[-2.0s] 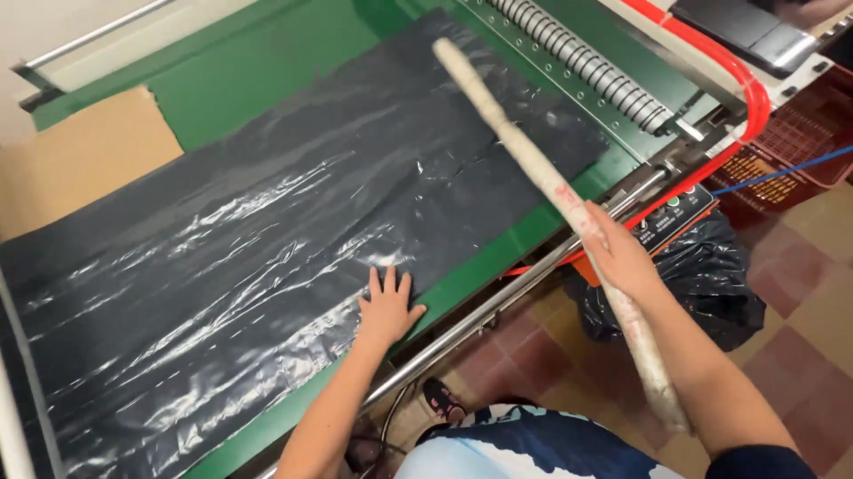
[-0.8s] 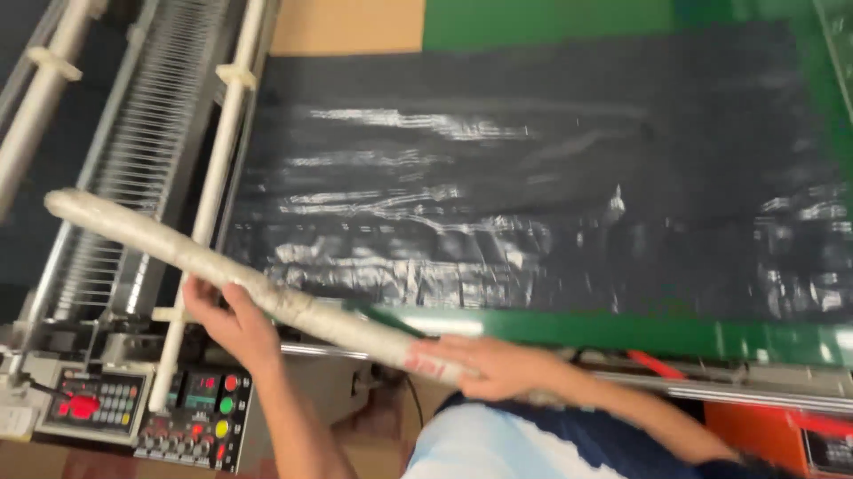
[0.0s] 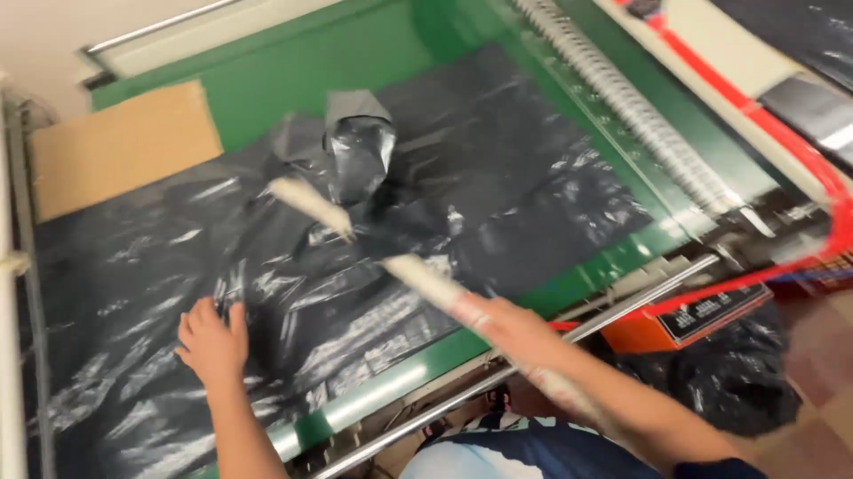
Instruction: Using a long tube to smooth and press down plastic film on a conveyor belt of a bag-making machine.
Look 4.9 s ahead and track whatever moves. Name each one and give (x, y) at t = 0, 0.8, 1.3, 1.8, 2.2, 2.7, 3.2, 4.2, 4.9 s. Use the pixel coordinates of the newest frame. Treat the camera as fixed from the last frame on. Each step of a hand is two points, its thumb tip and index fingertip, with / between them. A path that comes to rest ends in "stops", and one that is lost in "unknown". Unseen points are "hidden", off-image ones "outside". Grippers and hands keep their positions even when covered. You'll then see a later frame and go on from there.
long white wrapped tube: (450, 298) (384, 298) (241, 441) (594, 287) (630, 274) (347, 336) (280, 391) (447, 282) (395, 307)
black plastic film sheets: (327, 259) (350, 259) (350, 259) (334, 252) (377, 217) (354, 257) stops
left hand: (241, 310)/(211, 302) (270, 288)/(237, 271) (97, 433)/(58, 418) (304, 280)/(273, 266) (333, 272)/(299, 258) outside outside outside/(35, 324) (144, 319)/(133, 311)
right hand: (478, 330)/(454, 298) (506, 358)/(473, 328) (381, 441)/(335, 426) (602, 289)/(588, 257) (638, 266)/(636, 242) (444, 363)/(418, 336) (383, 405)/(351, 386) (504, 326)/(486, 294) (451, 340)/(433, 319)

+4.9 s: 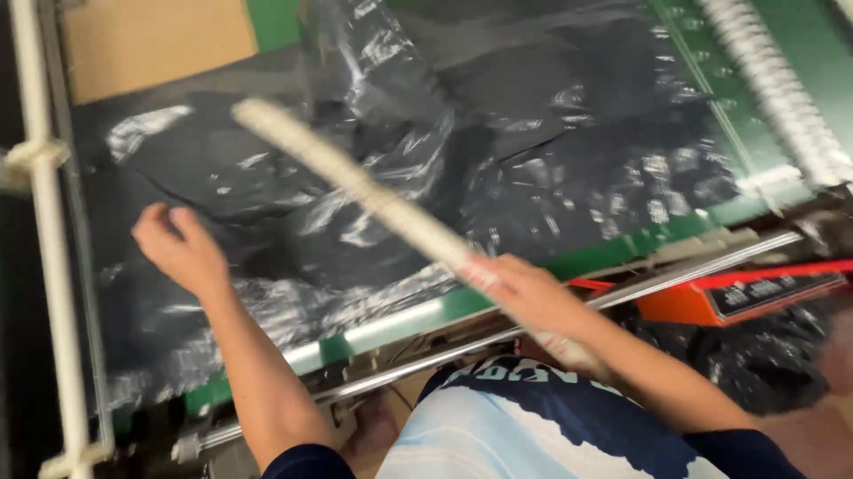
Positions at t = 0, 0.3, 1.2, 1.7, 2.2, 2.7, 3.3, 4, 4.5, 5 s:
long white wrapped tube: (426, 236) (677, 234) (246, 353) (438, 242) (675, 236) (710, 204) (704, 202) (677, 212) (582, 199) (338, 300)
black plastic film sheets: (393, 180) (387, 186) (428, 168) (415, 173) (394, 164) (430, 129) (444, 169) (389, 181) (399, 181) (405, 172)
left hand: (176, 215)/(165, 206) (369, 185)/(337, 166) (99, 335)/(80, 327) (232, 228)/(219, 223) (449, 192)/(436, 178) (601, 152)/(602, 151) (580, 384)/(597, 353) (362, 217)/(329, 199) (313, 244)/(289, 223) (145, 294)/(153, 286)
right hand: (482, 276)/(465, 253) (673, 241)/(670, 199) (394, 373)/(348, 351) (481, 285)/(461, 257) (666, 242)/(667, 193) (702, 212)/(693, 170) (702, 259)/(703, 216) (665, 194)/(667, 162) (598, 216)/(587, 174) (430, 326)/(407, 303)

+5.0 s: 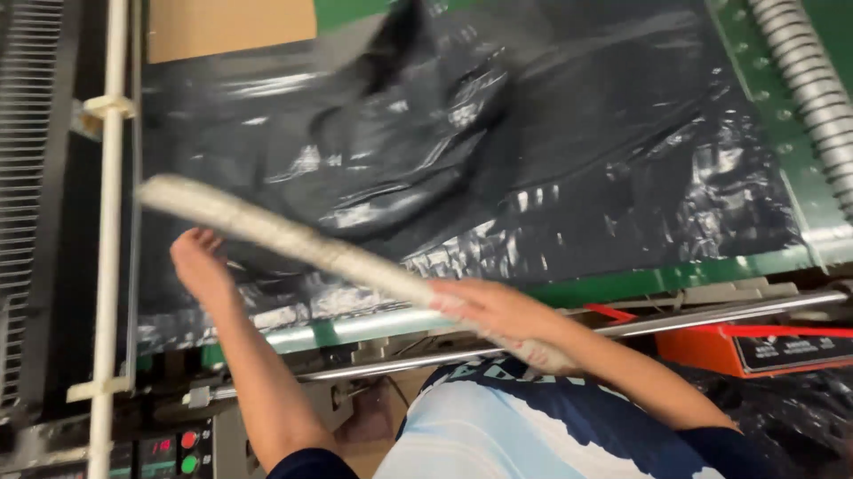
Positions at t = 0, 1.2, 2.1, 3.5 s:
long white wrapped tube: (367, 270) (341, 257) (718, 275) (554, 249)
black plastic film sheets: (446, 160) (450, 160) (432, 161) (422, 175)
left hand: (191, 239)/(198, 234) (187, 233)/(176, 218) (420, 191)/(393, 164) (307, 197)/(275, 186)
right hand: (451, 308)/(431, 285) (455, 308)/(427, 272) (709, 275)/(717, 236) (557, 282)/(538, 248)

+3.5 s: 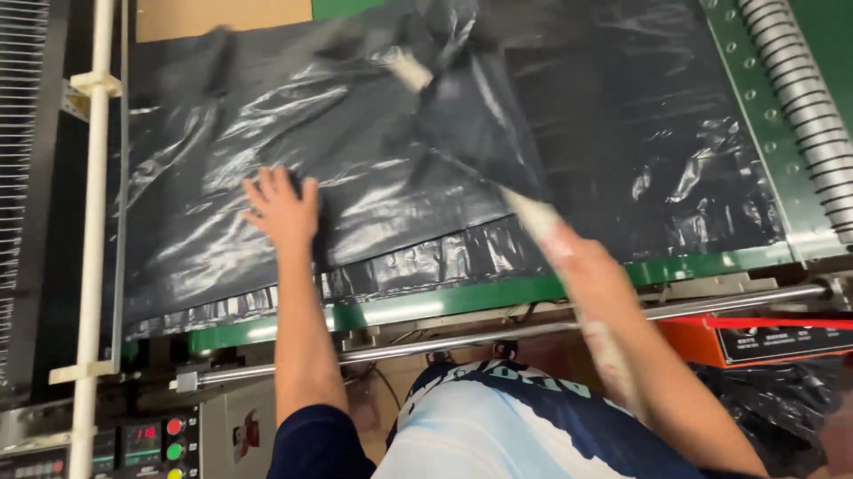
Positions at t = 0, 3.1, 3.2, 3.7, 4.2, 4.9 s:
long white wrapped tube: (553, 239) (306, 240) (254, 258) (230, 242) (654, 263) (622, 246)
black plastic film sheets: (426, 160) (719, 115) (719, 115) hidden hidden hidden
black plastic film sheets: hidden hidden hidden (251, 176) (352, 174) (416, 172)
right hand: (555, 272)/(537, 238) (386, 317)/(366, 286) (350, 326)/(328, 299) (342, 318)/(316, 286) (657, 257)/(663, 222) (613, 244)/(631, 215)

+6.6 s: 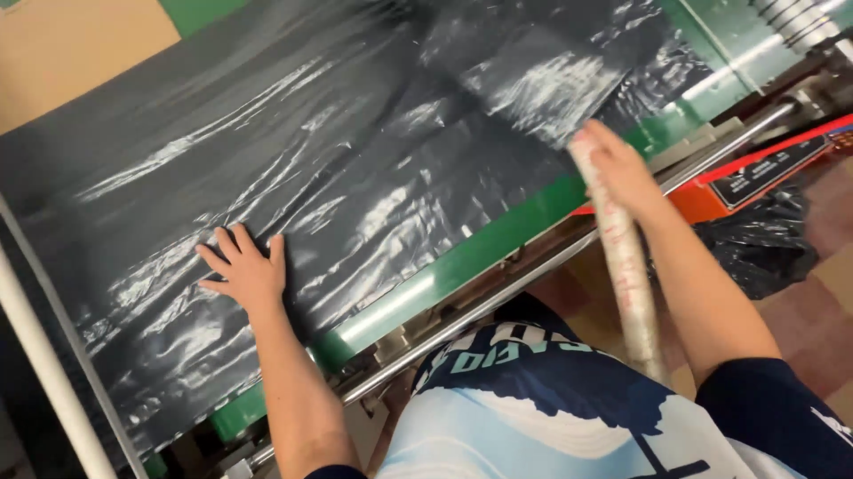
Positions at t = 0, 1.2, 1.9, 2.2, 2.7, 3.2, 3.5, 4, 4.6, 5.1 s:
long white wrapped tube: (597, 173) (612, 159) (624, 166) (645, 155) (259, 296) (552, 187) (684, 163) (631, 162) (287, 325) (675, 151)
black plastic film sheets: (340, 180) (338, 166) (349, 186) (349, 191) (380, 167) (335, 193) (356, 191) (353, 184) (353, 184) (349, 162)
left hand: (273, 238)/(237, 229) (244, 243)/(203, 233) (316, 238)/(274, 219) (322, 238)/(275, 218) (127, 296)/(104, 291) (258, 219)/(221, 212) (332, 202)/(288, 186) (327, 205)/(287, 190) (132, 312)/(106, 308) (310, 178)/(270, 167)
right hand: (592, 154)/(584, 124) (613, 159)/(609, 119) (598, 159)/(594, 131) (631, 130)/(628, 94) (443, 309)/(405, 291) (542, 198)/(545, 181) (679, 147)/(674, 117) (623, 146)/(616, 104) (412, 330)/(375, 313) (670, 139)/(664, 104)

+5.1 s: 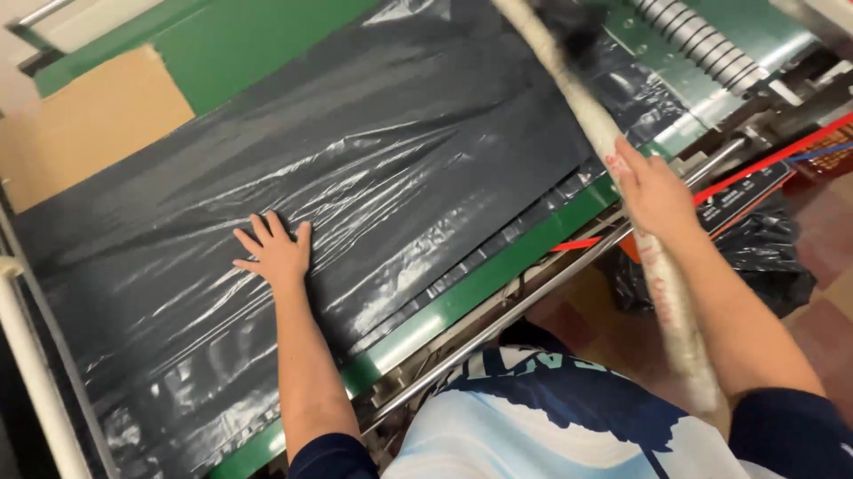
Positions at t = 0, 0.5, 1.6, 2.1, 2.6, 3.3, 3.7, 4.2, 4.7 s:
long white wrapped tube: (629, 180) (545, 189) (600, 177) (606, 175) (235, 395) (603, 173) (559, 180) (207, 430) (412, 265)
black plastic film sheets: (340, 206) (341, 218) (342, 227) (349, 218) (349, 218) (338, 236) (354, 233) (354, 233) (374, 227)
left hand: (303, 223)/(267, 215) (323, 225)/(288, 213) (286, 252)/(250, 244) (275, 254)/(239, 242) (80, 410)/(57, 404) (292, 252)/(258, 242) (279, 253)/(251, 243) (57, 422)/(19, 426) (198, 287)/(177, 284)
right hand: (622, 170)/(615, 140) (538, 192)/(535, 179) (583, 156)/(573, 149) (593, 153)/(592, 128) (377, 392)/(347, 385) (598, 169)/(587, 144) (560, 183)/(551, 150) (376, 407)/(331, 403) (454, 290)/(435, 273)

